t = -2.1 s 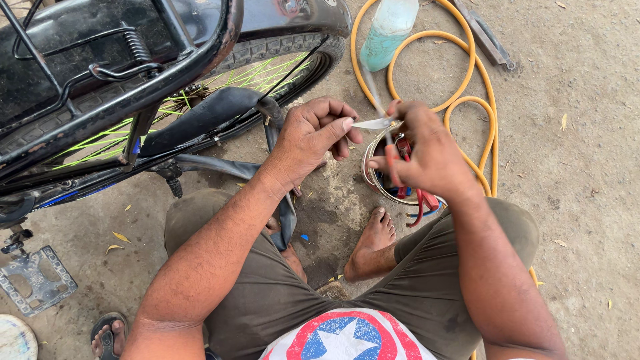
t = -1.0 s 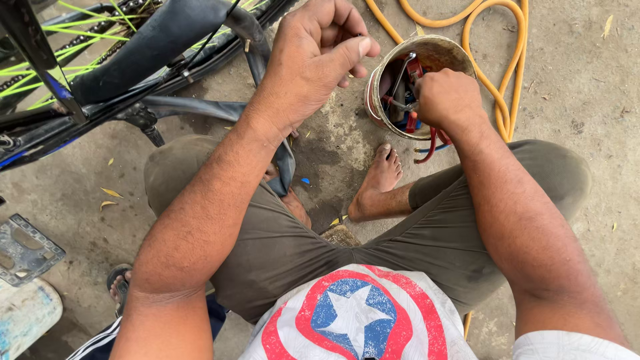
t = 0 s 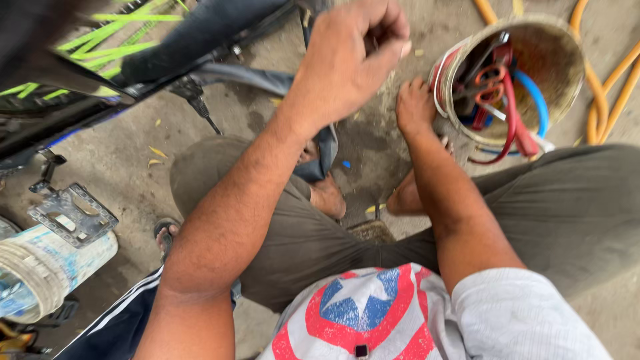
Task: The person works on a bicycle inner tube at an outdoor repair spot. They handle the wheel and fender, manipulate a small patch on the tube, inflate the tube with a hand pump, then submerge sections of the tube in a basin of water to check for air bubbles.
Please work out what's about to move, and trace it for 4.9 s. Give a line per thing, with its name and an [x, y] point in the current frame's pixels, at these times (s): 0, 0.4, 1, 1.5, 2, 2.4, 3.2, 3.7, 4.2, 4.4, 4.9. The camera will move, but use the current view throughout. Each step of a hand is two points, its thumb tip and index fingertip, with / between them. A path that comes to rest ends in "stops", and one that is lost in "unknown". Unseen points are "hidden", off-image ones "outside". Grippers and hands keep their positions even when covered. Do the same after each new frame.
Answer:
black bicycle inner tube: [280, 85] [280, 85] [280, 85] [324, 143] [425, 5] [562, 74] [437, 8] outside [400, 5] [413, 5] outside
left hand: [406, 46]/[398, 39] [399, 47]/[393, 39] [381, 33]/[375, 19] [391, 46]/[381, 17] [407, 3]/outside [398, 155]/[399, 128] outside outside [422, 7]/[427, 17] [433, 15]/[429, 15] [436, 15]/outside
right hand: [402, 91]/[409, 84] [394, 86]/[395, 83] [376, 30]/[360, 38] [328, 130]/[339, 130] outside outside [428, 184]/[461, 155] [503, 62]/[483, 51] [470, 4]/outside outside [444, 3]/outside

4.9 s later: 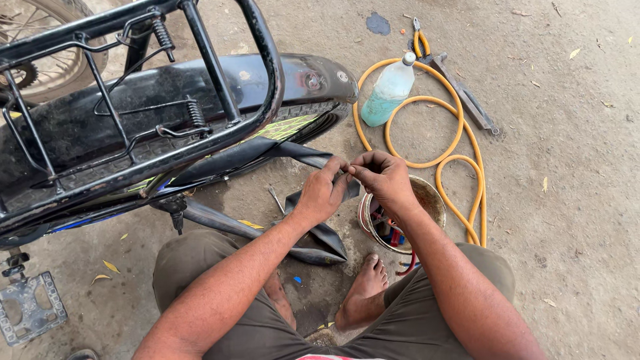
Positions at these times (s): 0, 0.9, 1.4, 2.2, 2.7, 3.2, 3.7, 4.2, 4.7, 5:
black bicycle inner tube: [325, 163] [321, 164] [323, 185] [291, 159] [287, 161] [292, 162] [297, 164] [298, 167] [321, 172] [321, 169]
left hand: [349, 175]/[345, 167] [344, 178]/[347, 161] [347, 182]/[347, 174] [358, 162]/[359, 155] [361, 159]/[361, 154] [355, 169]/[357, 168] [352, 172]/[354, 171] [352, 183]/[357, 160] [343, 186]/[348, 151] [344, 189]/[348, 153]
right hand: [351, 169]/[353, 163] [350, 173]/[355, 172] [344, 173]/[357, 175] [383, 150]/[382, 144] [371, 146]/[375, 146] [361, 166]/[360, 157] [363, 165]/[365, 158] [354, 170]/[360, 168] [346, 180]/[355, 175] [341, 178]/[355, 181]

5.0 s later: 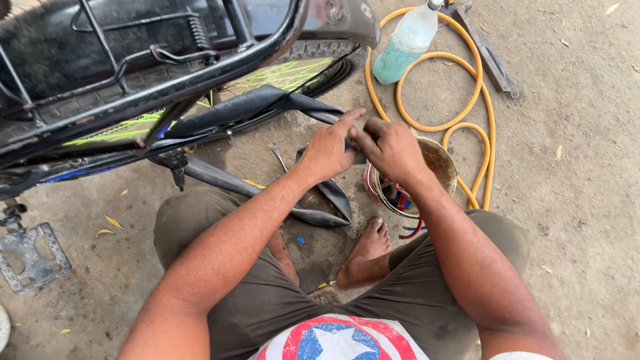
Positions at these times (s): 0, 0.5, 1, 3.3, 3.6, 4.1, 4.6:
black bicycle inner tube: [338, 118] [337, 118] [336, 117] [336, 120] [329, 117] [320, 89] [325, 102]
left hand: [357, 146]/[363, 106] [356, 145]/[361, 104] [357, 149]/[361, 100] [356, 136]/[358, 131] [357, 137]/[353, 129] [370, 119]/[363, 113] [370, 132]/[367, 125]

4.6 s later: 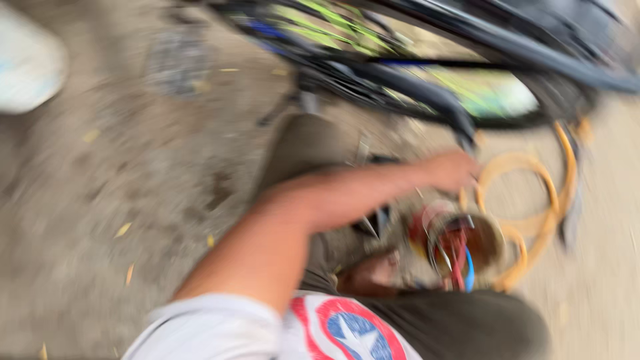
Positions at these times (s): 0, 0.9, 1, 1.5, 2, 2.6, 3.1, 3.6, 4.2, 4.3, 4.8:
black bicycle inner tube: [464, 140] [448, 157] [450, 157] [447, 158] [441, 176] [425, 167] [433, 166] [433, 170] [420, 165] [426, 167] [433, 166]
small tool bucket: [455, 242] [475, 255] [479, 256] [474, 267] [430, 349] [430, 349] [430, 349] [430, 349] [424, 347] [432, 355] outside
yellow air hose: [530, 215] [530, 215] [530, 215] [530, 215] [530, 215] outside outside outside outside outside outside
left hand: [481, 192]/[480, 185] [441, 191]/[445, 179] [442, 190]/[445, 179] [434, 188]/[438, 180] [434, 188]/[439, 183] [417, 181]/[421, 177] [426, 181]/[428, 176] [426, 187]/[431, 181] [410, 186]/[415, 179] [416, 188]/[421, 180] [425, 192]/[430, 181]
right hand: [617, 260]/[635, 258] [467, 280]/[456, 283] [472, 284]/[459, 283] [444, 296]/[436, 295] outside outside outside outside [370, 359]/[356, 341] outside/[387, 354] outside

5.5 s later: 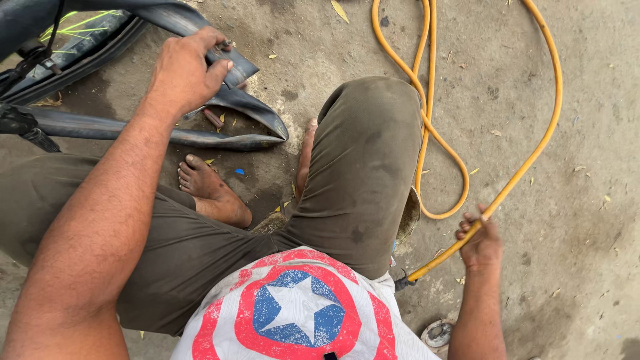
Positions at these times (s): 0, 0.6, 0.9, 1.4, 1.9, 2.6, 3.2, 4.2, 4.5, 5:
black bicycle inner tube: [205, 35] [212, 32] [203, 28] [194, 13] [193, 19] [192, 29] stops
yellow air hose: [520, 170] [533, 108] [521, 47] outside outside [443, 130] [444, 119] [431, 122] [434, 148] [428, 135]
left hand: [229, 65]/[224, 43] [235, 61]/[231, 39] [235, 54]/[227, 42] [231, 35]/[235, 33] [232, 53]/[230, 46] [220, 70]/[216, 60] [224, 69]/[220, 58] [229, 66]/[224, 53] [228, 58]/[225, 55] [229, 56]/[233, 47]
right hand: [469, 220]/[466, 212] [482, 203]/[483, 185] [462, 142]/[471, 134] [401, 5]/outside [374, 75]/[370, 71] [331, 101]/[334, 110] [335, 106]/[336, 112] [335, 114]/[336, 115] [334, 121]/[335, 120] [371, 105]/[371, 101]

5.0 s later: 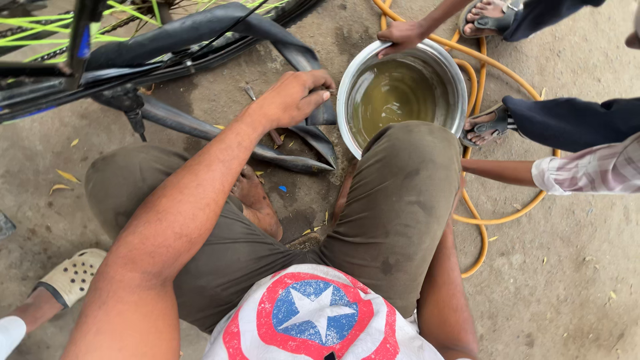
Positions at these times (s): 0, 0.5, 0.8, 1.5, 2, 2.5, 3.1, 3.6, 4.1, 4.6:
black bicycle inner tube: [305, 65] [308, 56] [314, 57] [313, 52] [313, 55] [302, 61] [300, 70] [326, 82] [304, 78] outside
yellow air hose: [480, 200] [436, 44] [485, 101] [445, 59] [442, 62] [425, 59] [467, 72] [462, 76] [434, 73] [434, 73]
left hand: [328, 94]/[331, 87] [333, 86]/[334, 82] [340, 83]/[340, 79] [343, 75]/[342, 74] [340, 79]/[337, 82] [330, 86]/[325, 89] [318, 88]/[315, 89] [324, 72]/[315, 76] [290, 35]/[295, 43] [283, 8]/[289, 13]
right hand: [421, 161]/[422, 158] [580, 76]/[543, 70] [443, 50]/[435, 55] [373, 56]/[354, 85] [359, 64]/[349, 92] [335, 72]/[335, 97] [319, 76]/[322, 100] [315, 203]/[318, 184] [313, 141]/[318, 97] [509, 59]/[519, 47]

